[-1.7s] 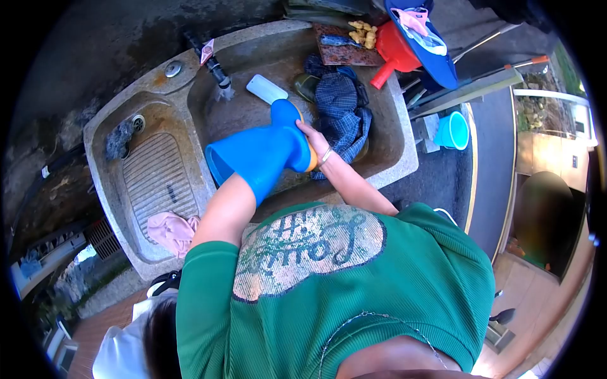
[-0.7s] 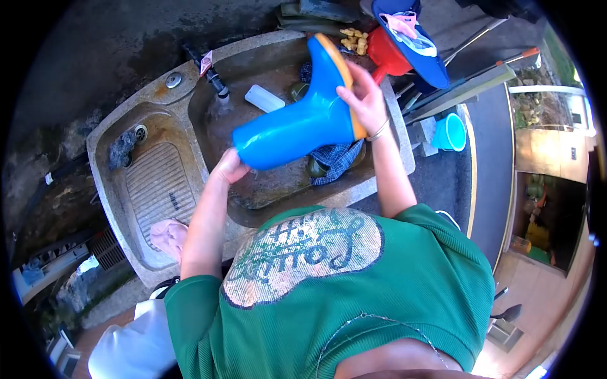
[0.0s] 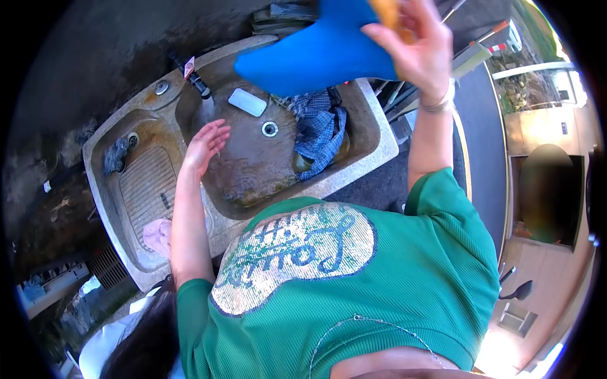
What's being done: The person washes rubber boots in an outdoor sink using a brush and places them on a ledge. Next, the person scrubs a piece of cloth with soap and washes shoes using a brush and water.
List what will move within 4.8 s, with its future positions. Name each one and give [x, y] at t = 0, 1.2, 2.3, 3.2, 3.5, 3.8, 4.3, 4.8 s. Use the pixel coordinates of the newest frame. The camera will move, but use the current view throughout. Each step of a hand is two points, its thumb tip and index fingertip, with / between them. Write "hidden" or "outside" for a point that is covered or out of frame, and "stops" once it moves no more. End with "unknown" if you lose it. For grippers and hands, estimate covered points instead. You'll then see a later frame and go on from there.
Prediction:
blue rubber boot with yellow sole: [327, 47] [343, 22] hidden hidden hidden hidden hidden hidden
bunch of blue plaid cloth: [318, 128] [318, 128] [318, 128] [318, 128] [318, 128] [318, 128] [317, 127] [234, 119]
left hand: [215, 126]/[223, 121] [349, 21]/[337, 5] [262, 77]/[257, 58] unknown
right hand: [360, 30]/outside [355, 76]/[358, 46] unknown

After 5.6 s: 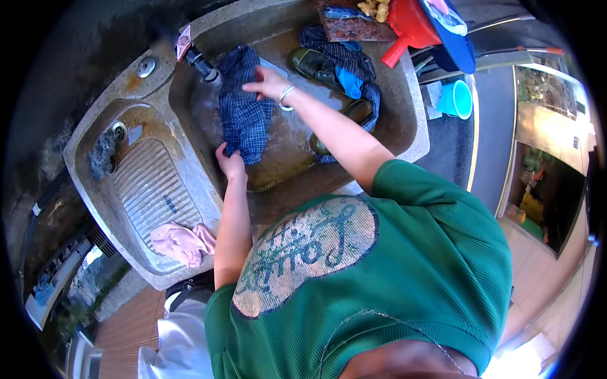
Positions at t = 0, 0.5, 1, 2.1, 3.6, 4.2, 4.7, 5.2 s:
bunch of blue plaid cloth: [245, 106] [272, 109] [286, 88] [225, 159] [238, 127] [259, 137] [260, 147] [231, 131]
left hand: [237, 150]/[222, 141] [267, 165]/[265, 158] [247, 115]/[241, 117] [232, 129]/[225, 121] [209, 85]/[197, 81] [227, 122]/[219, 118] [227, 120]/[218, 114] [207, 102]/[192, 98]
right hand: [242, 91]/[245, 80] [291, 54]/[292, 49] [339, 55]/[334, 52] [354, 71]/[359, 69] [358, 139]/[349, 136] [339, 158]/[339, 150] [297, 153]/[298, 148] [239, 90]/[233, 82]

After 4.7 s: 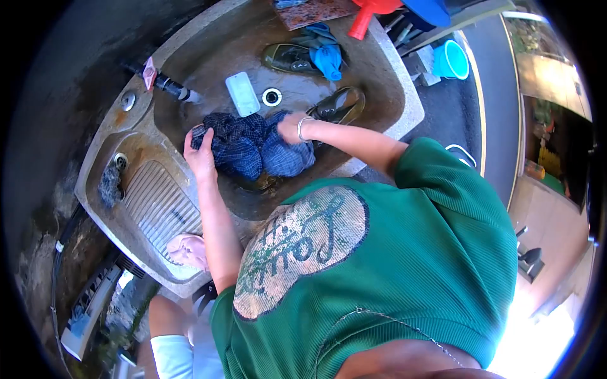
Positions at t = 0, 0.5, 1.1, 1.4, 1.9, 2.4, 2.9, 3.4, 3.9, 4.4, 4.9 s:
light blue scrub brush: [243, 95] [243, 95] [243, 95] [243, 95] [243, 95] [243, 95] [243, 95] [243, 95] [243, 95] [250, 80] [232, 129]
bunch of blue plaid cloth: [249, 147] [214, 138] [225, 137] [226, 139] [219, 121] [219, 126] [213, 121] [183, 145] [142, 189] [226, 121] [237, 125]
blue rubber gloves: [325, 57] [325, 57] [325, 57] [325, 57] [325, 57] [325, 57] [325, 57] [324, 47] [291, 47] [306, 43] [306, 43]
left hand: [210, 130]/[202, 126] [184, 119]/[171, 118] [200, 110]/[182, 113] [204, 104]/[188, 95] [232, 115]/[200, 110] [195, 110]/[204, 103] [214, 117]/[225, 119] [167, 153]/[166, 144] [154, 211]/[133, 195] [247, 149]/[226, 138] [263, 132]/[225, 127]
right hand: [287, 145]/[288, 140] [212, 100]/[205, 95] [205, 91]/[194, 100] [203, 127]/[198, 92] [191, 94]/[187, 98] [215, 116]/[209, 111] [219, 143]/[219, 115] [310, 77]/[320, 57] [309, 42]/[300, 32] [254, 99]/[241, 78] [233, 124]/[225, 109]

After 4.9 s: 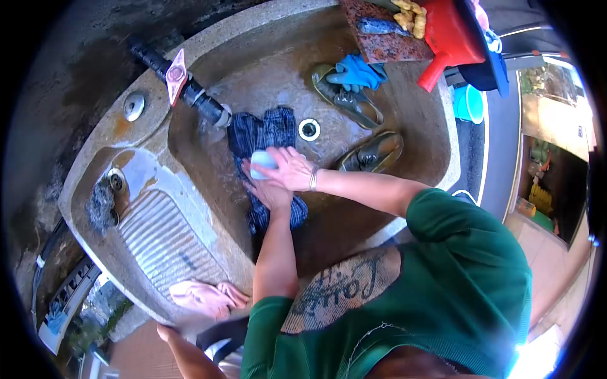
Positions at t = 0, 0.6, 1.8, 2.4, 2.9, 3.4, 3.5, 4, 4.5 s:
light blue scrub brush: [266, 165] [256, 117] [236, 122] [266, 137] [261, 81] [277, 148] [261, 91] [331, 135] [365, 131]
bunch of blue plaid cloth: [266, 156] [265, 161] [275, 163] [266, 155] [263, 152] [263, 147] [262, 154] [261, 149] [289, 157]
left hand: [294, 170]/[251, 157] [297, 171]/[266, 160] [293, 169]/[267, 156] [294, 163]/[259, 155] [287, 159]/[256, 155] [285, 158]/[256, 155] [285, 157]/[256, 155] [298, 199]/[282, 174] [282, 192]/[273, 157]
right hand: [264, 157]/[257, 136] [252, 127]/[244, 112] [244, 141]/[233, 130] [264, 147]/[253, 136] [256, 107]/[252, 91] [273, 137]/[266, 122] [262, 116]/[255, 101] [330, 129]/[329, 114] [370, 118]/[365, 106]

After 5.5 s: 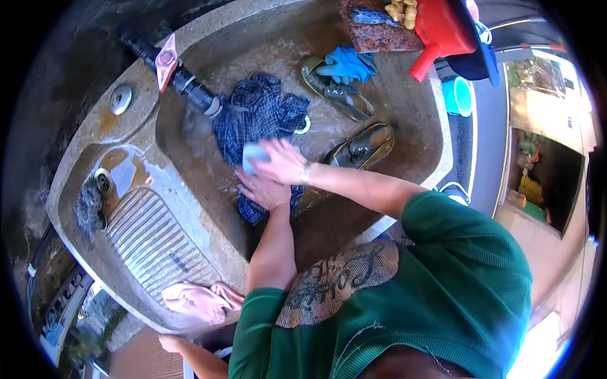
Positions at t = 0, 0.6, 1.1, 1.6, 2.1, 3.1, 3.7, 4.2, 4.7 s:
light blue scrub brush: [257, 158] [263, 106] [253, 133] [218, 97] [257, 152] [290, 85] [260, 118] [250, 74] [258, 152]
bunch of blue plaid cloth: [258, 135] [253, 138] [254, 134] [264, 137] [265, 132] [272, 145] [266, 156] [263, 150] [261, 147]
left hand: [281, 166]/[247, 160] [273, 166]/[246, 160] [269, 168]/[254, 154] [274, 170]/[264, 154] [275, 170]/[264, 154] [251, 96]/[244, 89] [291, 175]/[261, 162] stops
right hand: [260, 152]/[251, 139] [261, 128]/[260, 111] [254, 126]/[246, 112] [219, 119]/[215, 106] [256, 148]/[245, 136] [281, 94]/[286, 79] [265, 136]/[254, 123] [248, 101]/[247, 86] [259, 152]/[248, 140]

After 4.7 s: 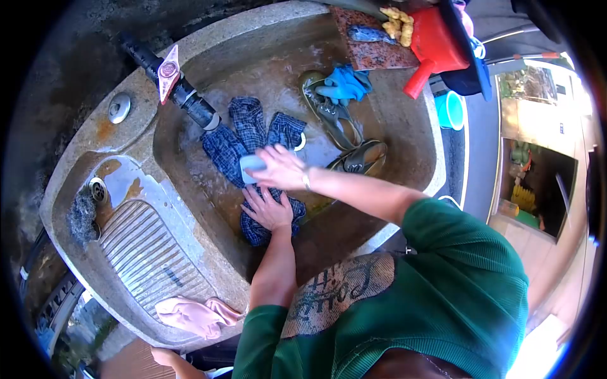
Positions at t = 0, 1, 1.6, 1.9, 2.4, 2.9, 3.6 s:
light blue scrub brush: [254, 169] [231, 139] [235, 92] [263, 130] [262, 87] [268, 169] [249, 92]
right hand: [254, 168]/[244, 156] [231, 151]/[226, 137] [235, 119]/[231, 102] [266, 147]/[259, 131] [257, 116]/[254, 102] [266, 153]/[263, 137] [244, 110]/[243, 94]

